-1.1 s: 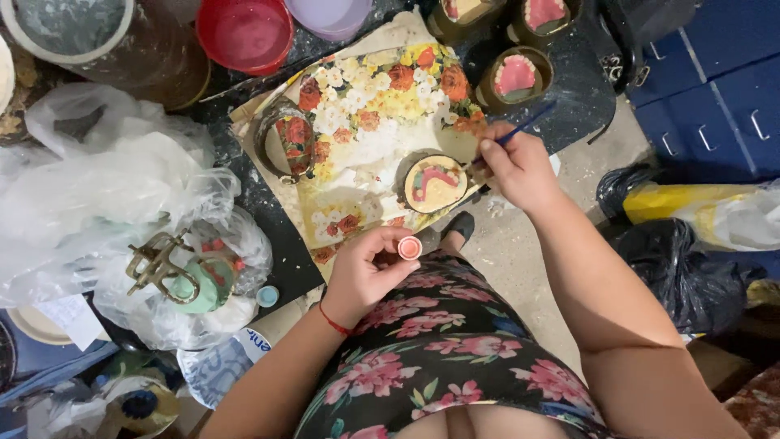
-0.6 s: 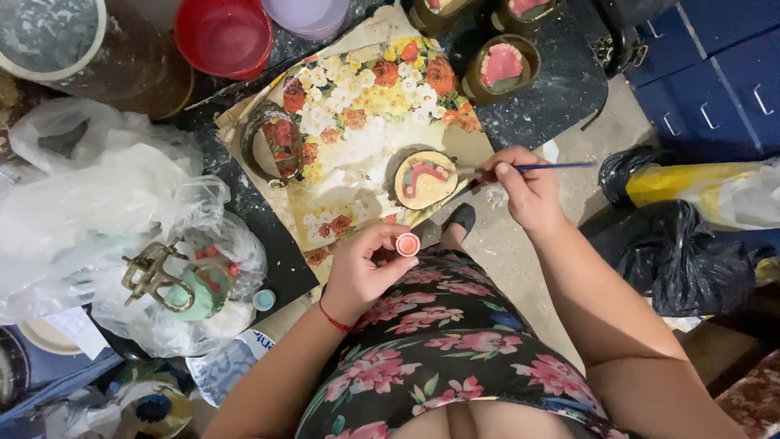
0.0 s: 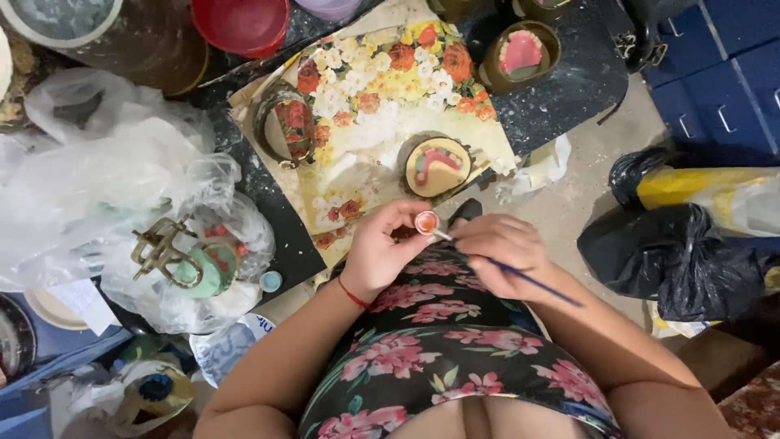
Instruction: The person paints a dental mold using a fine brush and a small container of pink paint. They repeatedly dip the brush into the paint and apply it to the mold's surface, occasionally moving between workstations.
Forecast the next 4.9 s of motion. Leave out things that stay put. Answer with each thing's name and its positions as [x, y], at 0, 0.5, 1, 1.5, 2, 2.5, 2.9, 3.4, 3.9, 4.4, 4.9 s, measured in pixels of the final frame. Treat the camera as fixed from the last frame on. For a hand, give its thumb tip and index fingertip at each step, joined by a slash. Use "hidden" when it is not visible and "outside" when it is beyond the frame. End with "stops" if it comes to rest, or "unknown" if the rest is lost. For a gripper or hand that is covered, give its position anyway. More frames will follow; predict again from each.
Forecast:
blue fine paintbrush: [509, 270] [533, 176] [531, 177] [514, 153] [516, 143] [523, 175] [491, 181] [493, 203] [537, 153] [504, 137] [409, 115]
small pink paint container: [427, 222] [425, 225] [426, 229] [426, 232] [416, 232] [422, 233] [422, 232] [424, 234] [425, 235] [421, 234] [412, 235]
left hand: [435, 234]/[428, 203] [432, 236]/[426, 207] [435, 243]/[431, 213] [434, 245]/[430, 216] [423, 247]/[417, 218] [429, 247]/[424, 219] [430, 248]/[426, 219] [429, 249]/[426, 220] [430, 248]/[427, 219] [425, 247]/[423, 219] [419, 252]/[414, 223]
right hand: [470, 255]/[457, 244] [500, 174]/[486, 179] [493, 170]/[483, 173] [497, 149]/[488, 158] [494, 143]/[488, 151] [487, 169]/[480, 177] [460, 168]/[457, 173] [466, 192]/[462, 197] [506, 148]/[495, 150] [488, 135]/[481, 146] [400, 133]/[401, 142]

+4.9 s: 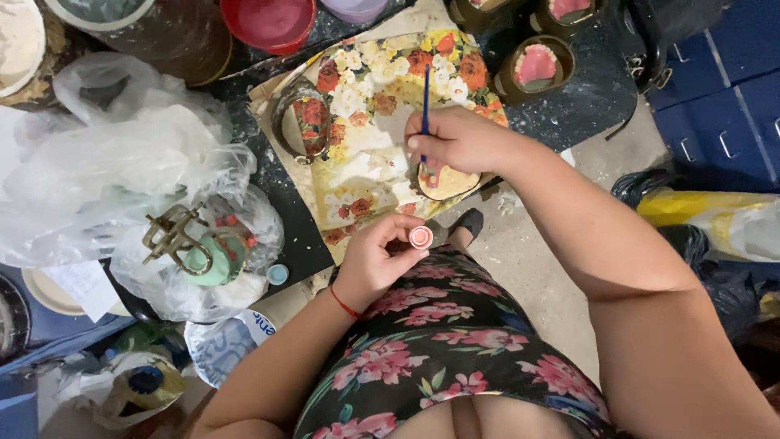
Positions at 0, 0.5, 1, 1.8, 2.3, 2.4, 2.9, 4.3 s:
blue fine paintbrush: [425, 119] [464, 129] [511, 185] [520, 215] [519, 237] [512, 218] [301, 113] hidden
small pink paint container: [420, 237] [426, 237] [413, 230] [340, 196] stops
metal dental flask ring: [301, 122] [301, 122] [301, 122] [301, 122] [301, 122] [301, 122] [298, 132] outside
left hand: [427, 252]/[424, 224] [431, 248]/[428, 222] [419, 245]/[411, 218] [342, 209]/[336, 187] [354, 240]/[346, 207] [368, 257]/[361, 227] [363, 351]/[344, 332] outside
right hand: [415, 135]/[415, 145] [436, 140]/[437, 143] [476, 184]/[469, 188] [486, 201]/[478, 199] [491, 218]/[485, 210] [479, 199]/[463, 185] [330, 164]/[287, 107] outside

